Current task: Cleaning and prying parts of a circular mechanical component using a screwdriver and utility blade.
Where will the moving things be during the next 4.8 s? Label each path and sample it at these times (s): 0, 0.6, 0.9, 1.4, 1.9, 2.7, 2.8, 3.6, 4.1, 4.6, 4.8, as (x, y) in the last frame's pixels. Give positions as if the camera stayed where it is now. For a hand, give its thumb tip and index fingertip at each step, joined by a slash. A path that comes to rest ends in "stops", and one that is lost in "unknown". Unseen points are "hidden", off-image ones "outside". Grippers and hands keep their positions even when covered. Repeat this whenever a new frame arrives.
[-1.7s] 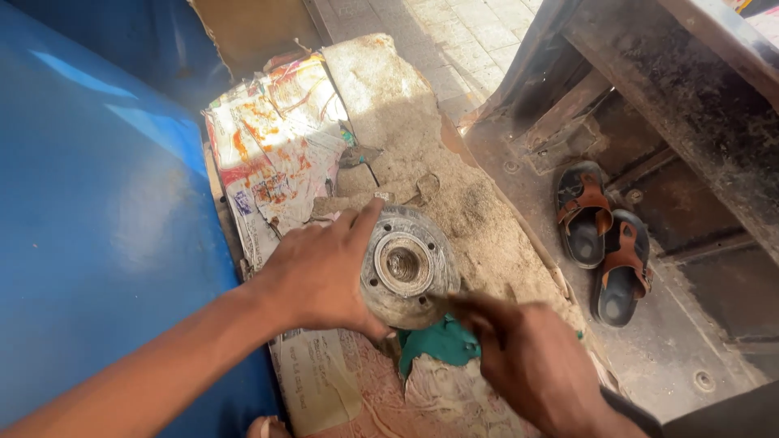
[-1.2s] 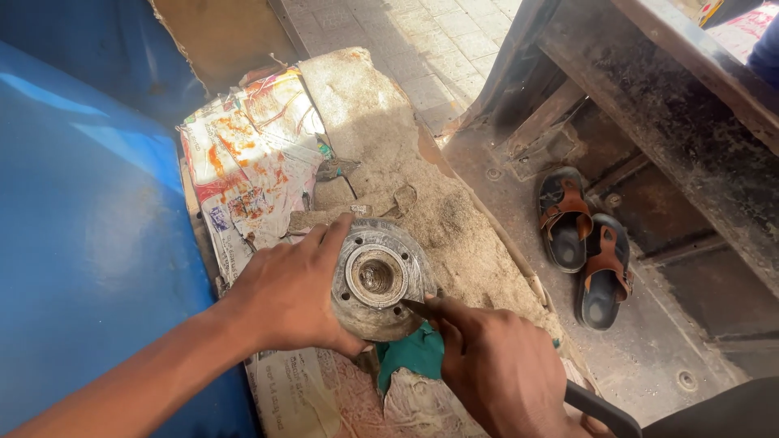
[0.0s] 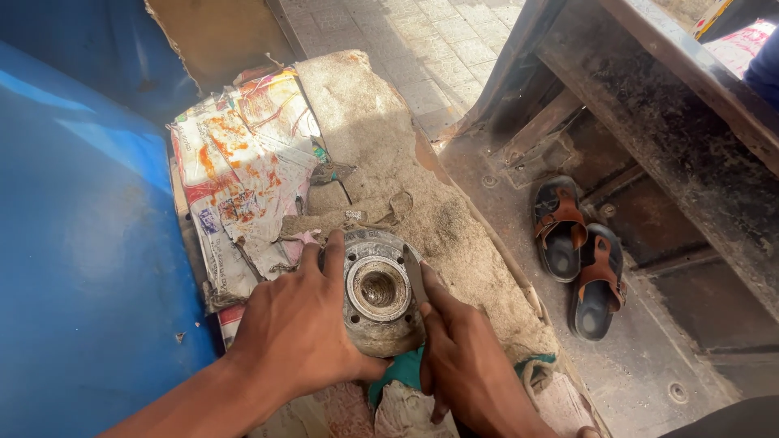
black-handled knife: (415, 277) (421, 295) (420, 318) (381, 354) (447, 301) (440, 317) (426, 335) (434, 338) (436, 324) (439, 314) (425, 349)
left hand: (385, 378)/(323, 232) (377, 375)/(327, 230) (379, 374)/(324, 230) (384, 365)/(326, 229) (376, 381)/(327, 229) (370, 380)/(331, 227) (370, 382)/(330, 228) (372, 385)/(327, 231) (373, 383)/(331, 232) (375, 377)/(329, 228) (377, 385)/(331, 236)
right hand: (419, 301)/(424, 268) (428, 325)/(426, 294) (433, 348)/(426, 303) (408, 372)/(393, 337) (466, 313)/(443, 294) (480, 376)/(440, 328) (475, 378)/(440, 334) (456, 336)/(444, 338) (475, 333)/(463, 346) (457, 335)/(450, 337) (445, 342)/(432, 343)

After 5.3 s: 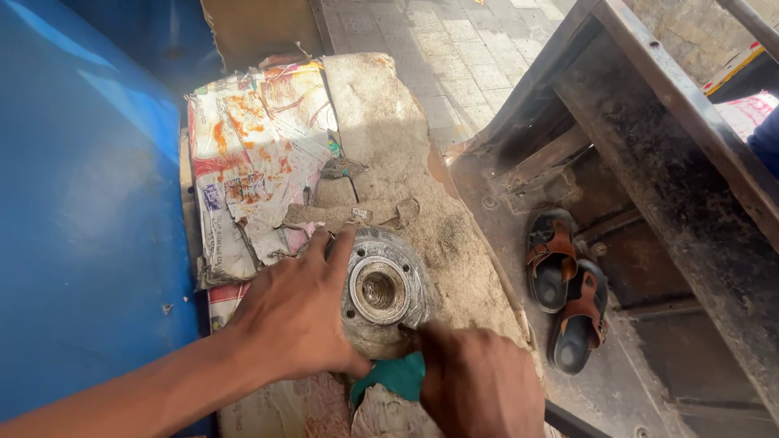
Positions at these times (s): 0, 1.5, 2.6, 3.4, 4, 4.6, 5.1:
round metal wheel hub: (380, 292) (379, 289) (376, 309) (388, 312) (392, 312) (392, 312) (403, 306)
black-handled knife: (410, 331) (449, 338) (411, 348) (399, 318) (385, 317) (378, 297) (353, 332)
left hand: (365, 377)/(341, 221) (371, 380)/(331, 228) (326, 391)/(350, 226) (361, 404)/(393, 241) (360, 402)/(396, 245) (356, 397)/(405, 250) (363, 395)/(403, 245)
right hand: (439, 336)/(438, 343) (449, 348)/(450, 352) (428, 355)/(424, 359) (413, 332)/(408, 328) (409, 326)/(392, 319) (403, 342)/(380, 316) (396, 351)/(380, 337)

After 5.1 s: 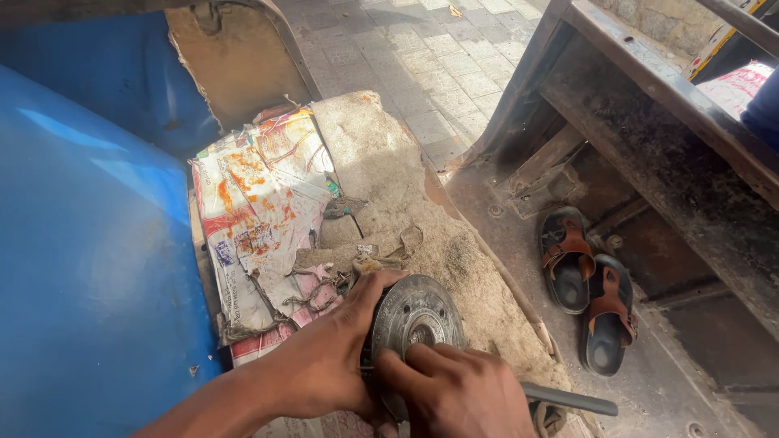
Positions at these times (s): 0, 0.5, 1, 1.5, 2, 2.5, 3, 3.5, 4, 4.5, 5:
black-handled knife: (371, 367) (384, 332) (391, 321) (400, 301) (393, 338) (386, 345) (383, 351) (392, 321) (401, 310) (468, 269) (424, 313)
left hand: (389, 431)/(406, 276) (386, 432)/(405, 280) (389, 427)/(405, 276) (388, 427)/(409, 280) (385, 430)/(405, 278) (388, 433)/(404, 278) (385, 435)/(403, 282) (392, 430)/(409, 279) (404, 413)/(416, 280) (401, 420)/(417, 287) (382, 428)/(400, 275)
right hand: (416, 379)/(398, 368) (419, 345)/(403, 330) (428, 340)/(409, 321) (428, 334)/(410, 319) (424, 353)/(408, 335) (423, 373)/(395, 341) (413, 382)/(392, 355) (413, 362)/(397, 331) (424, 328)/(410, 303) (469, 279)/(464, 284) (442, 331)/(437, 323)

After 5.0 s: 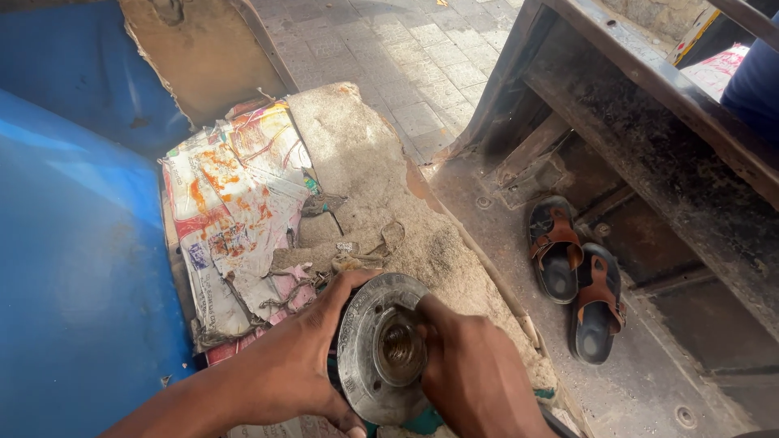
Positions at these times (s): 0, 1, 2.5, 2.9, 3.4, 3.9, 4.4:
black-handled knife: (408, 314) (420, 317) (394, 323) (397, 323) (409, 347) (387, 326) (376, 342)
left hand: outside/(380, 277) outside/(379, 276) (372, 436)/(384, 282) outside/(379, 279) outside/(372, 273) outside/(371, 272) outside/(363, 273)
right hand: (426, 333)/(422, 324) (436, 323)/(441, 327) (416, 333)/(406, 337) (415, 342)/(405, 329) (418, 357)/(411, 354) (414, 356)/(401, 345) (407, 361)/(396, 357)

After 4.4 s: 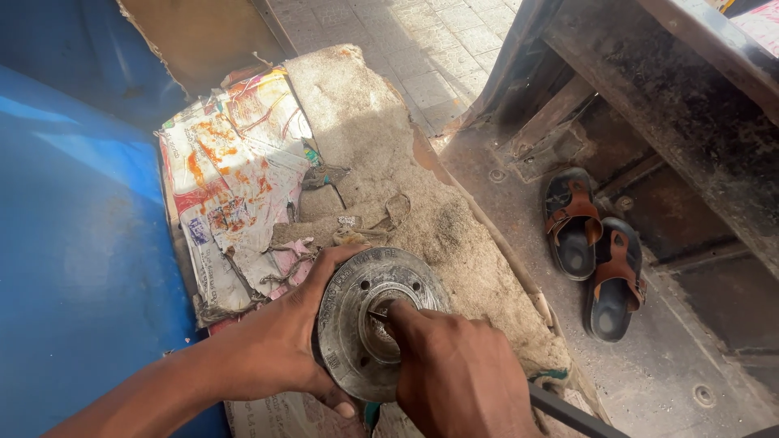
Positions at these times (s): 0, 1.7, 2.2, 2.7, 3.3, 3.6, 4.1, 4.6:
round metal wheel hub: (381, 324) hidden hidden outside (446, 382) (484, 394) (490, 401) (465, 394)
black-handled knife: (380, 318) hidden hidden hidden (496, 415) (514, 430) outside (517, 398)

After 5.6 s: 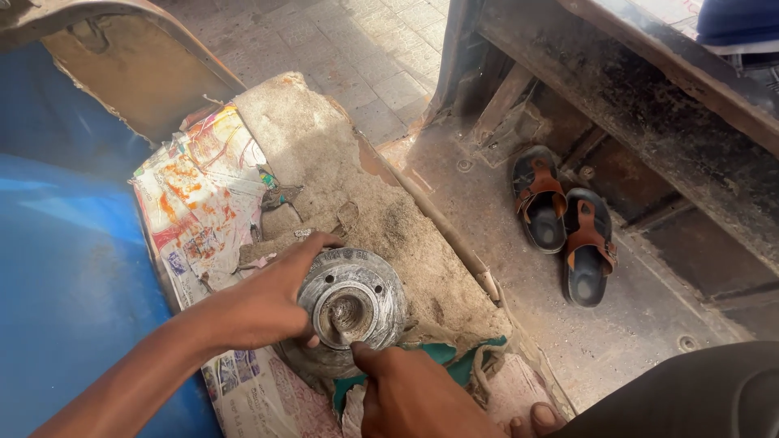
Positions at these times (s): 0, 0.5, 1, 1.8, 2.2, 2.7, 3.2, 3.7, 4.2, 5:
round metal wheel hub: (344, 313) (348, 310) (347, 307) (337, 309) (340, 309) (343, 315) (342, 308) (333, 310) (287, 325) (303, 338)
black-handled knife: (346, 341) (354, 334) (348, 330) (335, 342) (335, 332) (353, 321) (339, 331) (332, 330) (298, 369) (309, 373)
left hand: (320, 344)/(344, 245) (326, 337)/(345, 242) (316, 332)/(345, 238) (324, 331)/(337, 245) (327, 328)/(340, 241) (331, 332)/(345, 247) (313, 303)/(349, 248) (310, 309)/(341, 243) (302, 233)/(302, 267) (329, 254)/(315, 283)
right hand: (375, 386)/(359, 360) (381, 379)/(365, 352) (362, 387)/(359, 335) (364, 373)/(344, 355) (352, 403)/(351, 332) (391, 367)/(362, 331) (366, 384)/(353, 327) (340, 364)/(336, 347) outside/(317, 364) (354, 421)/(319, 384)

